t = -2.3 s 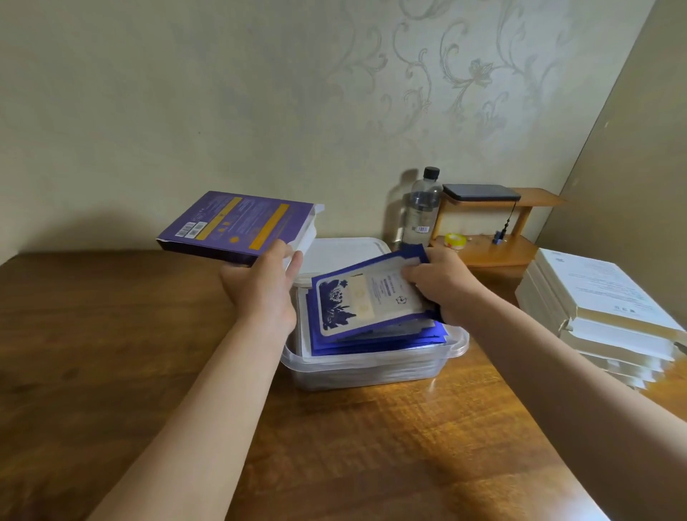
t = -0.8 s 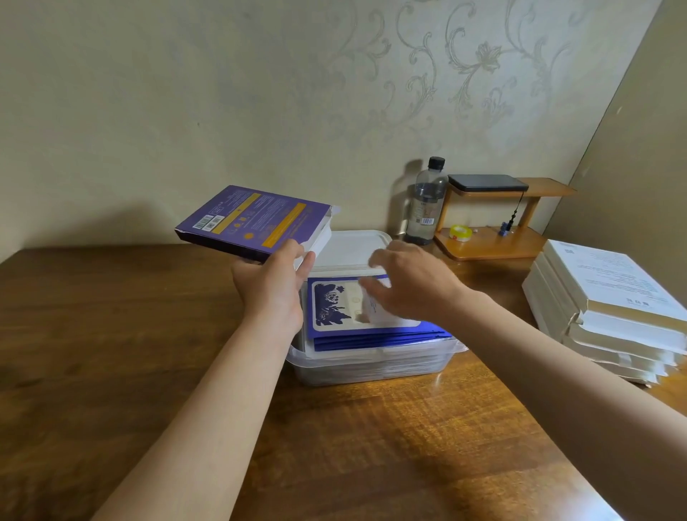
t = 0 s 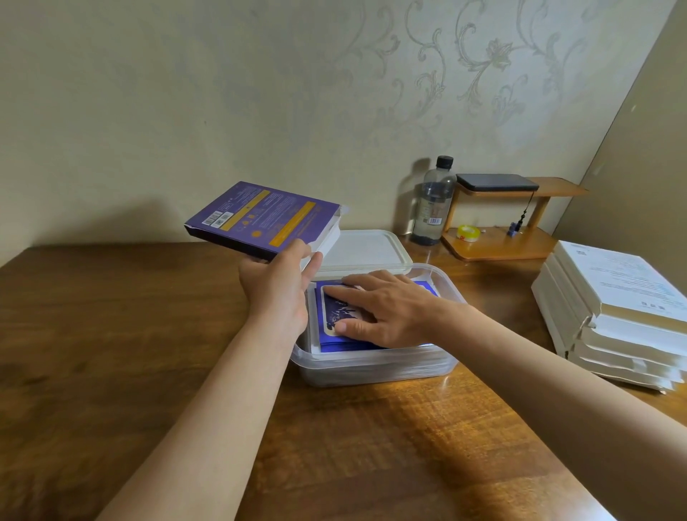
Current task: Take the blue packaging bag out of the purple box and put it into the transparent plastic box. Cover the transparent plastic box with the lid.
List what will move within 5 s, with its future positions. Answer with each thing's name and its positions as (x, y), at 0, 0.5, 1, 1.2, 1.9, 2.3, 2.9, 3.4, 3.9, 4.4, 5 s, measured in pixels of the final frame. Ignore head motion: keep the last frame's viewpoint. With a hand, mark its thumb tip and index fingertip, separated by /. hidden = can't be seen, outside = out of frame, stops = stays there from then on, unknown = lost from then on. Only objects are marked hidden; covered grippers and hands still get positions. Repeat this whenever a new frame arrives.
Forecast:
purple cardboard box: (266, 221) (268, 219) (272, 219) (273, 218) (513, 204) (681, 248) (654, 283) (636, 280) stops
left hand: (311, 245)/(286, 237) (312, 245)/(285, 238) (313, 246)/(285, 238) (315, 246)/(286, 237) (506, 226)/(522, 228) (646, 233)/(620, 272) (618, 284)/(614, 304) (572, 223)/(540, 219) (338, 202)/(340, 212) (289, 217)/(280, 234) (311, 223)/(313, 241)
right hand: (335, 320)/(324, 284) (335, 320)/(326, 287) (360, 323)/(341, 286) (361, 324)/(343, 286) (579, 193)/(567, 202) outside outside (667, 246)/(645, 222) (433, 216)/(437, 237) (419, 219)/(412, 241) (416, 218)/(410, 241)

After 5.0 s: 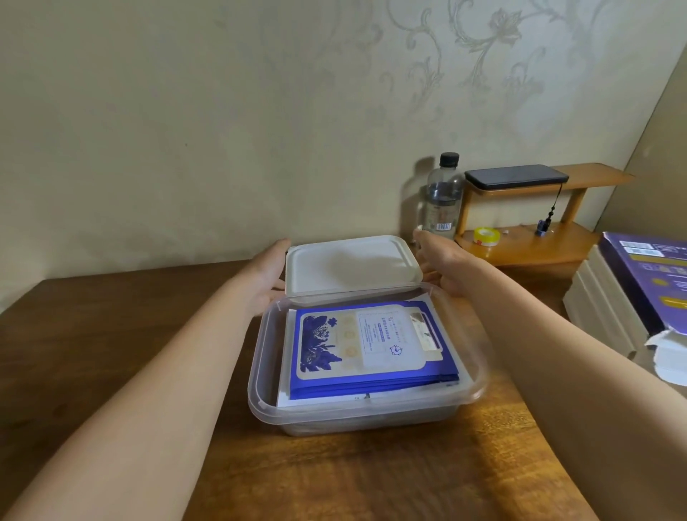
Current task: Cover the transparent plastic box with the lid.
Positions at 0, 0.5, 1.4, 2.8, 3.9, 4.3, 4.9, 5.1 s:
white plastic lid: (352, 266) (347, 232) (369, 287) (364, 340) stops
left hand: (294, 243)/(298, 262) (245, 227)/(258, 245) (264, 285)/(269, 286) (296, 306)/(295, 281) (355, 315)/(341, 281) (357, 313)/(342, 279) (383, 371)/(353, 300) (388, 390)/(357, 305)
right hand: (415, 228)/(413, 252) (462, 203)/(427, 235) (491, 225)/(464, 239) (441, 303)/(439, 272) (396, 305)/(396, 290) (384, 321)/(399, 278) stops

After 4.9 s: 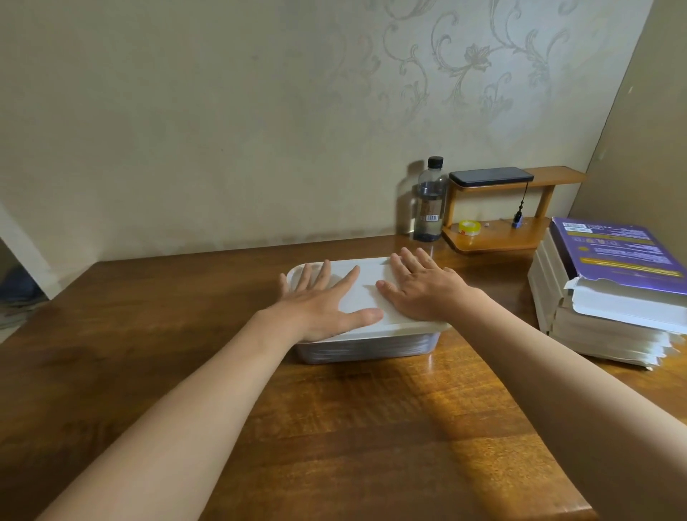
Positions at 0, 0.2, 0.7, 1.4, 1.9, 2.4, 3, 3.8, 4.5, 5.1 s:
left hand: (377, 310)/(356, 266) (381, 322)/(359, 271) (371, 299)/(350, 269) (359, 298)/(348, 272) (352, 280)/(331, 261) (359, 283)/(341, 255) (369, 309)/(346, 274) (358, 292)/(353, 266) (362, 289)/(354, 264) (353, 275)/(346, 256)
right hand: (378, 282)/(392, 253) (378, 281)/(392, 253) (366, 294)/(372, 264) (364, 295)/(371, 264) (377, 272)/(388, 253) (381, 271)/(385, 250) (374, 297)/(382, 266) (366, 292)/(368, 264) (366, 279)/(369, 257) (366, 271)/(367, 252)

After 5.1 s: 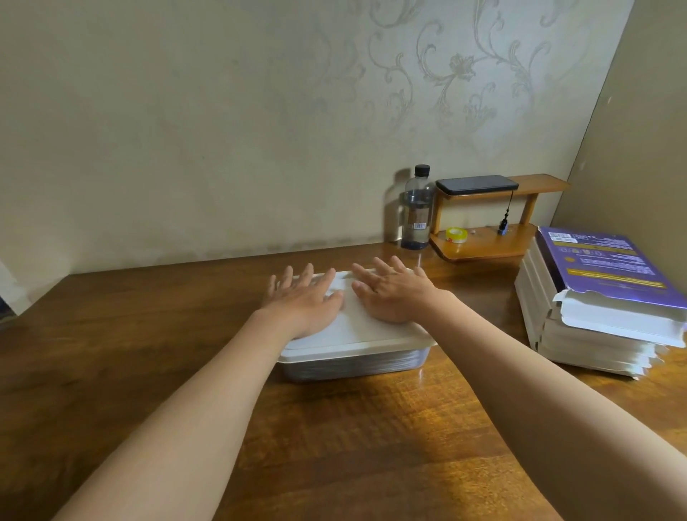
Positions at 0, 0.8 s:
left hand: (340, 288)/(333, 267) (353, 310)/(333, 279)
right hand: (354, 283)/(355, 263) (374, 285)/(382, 258)

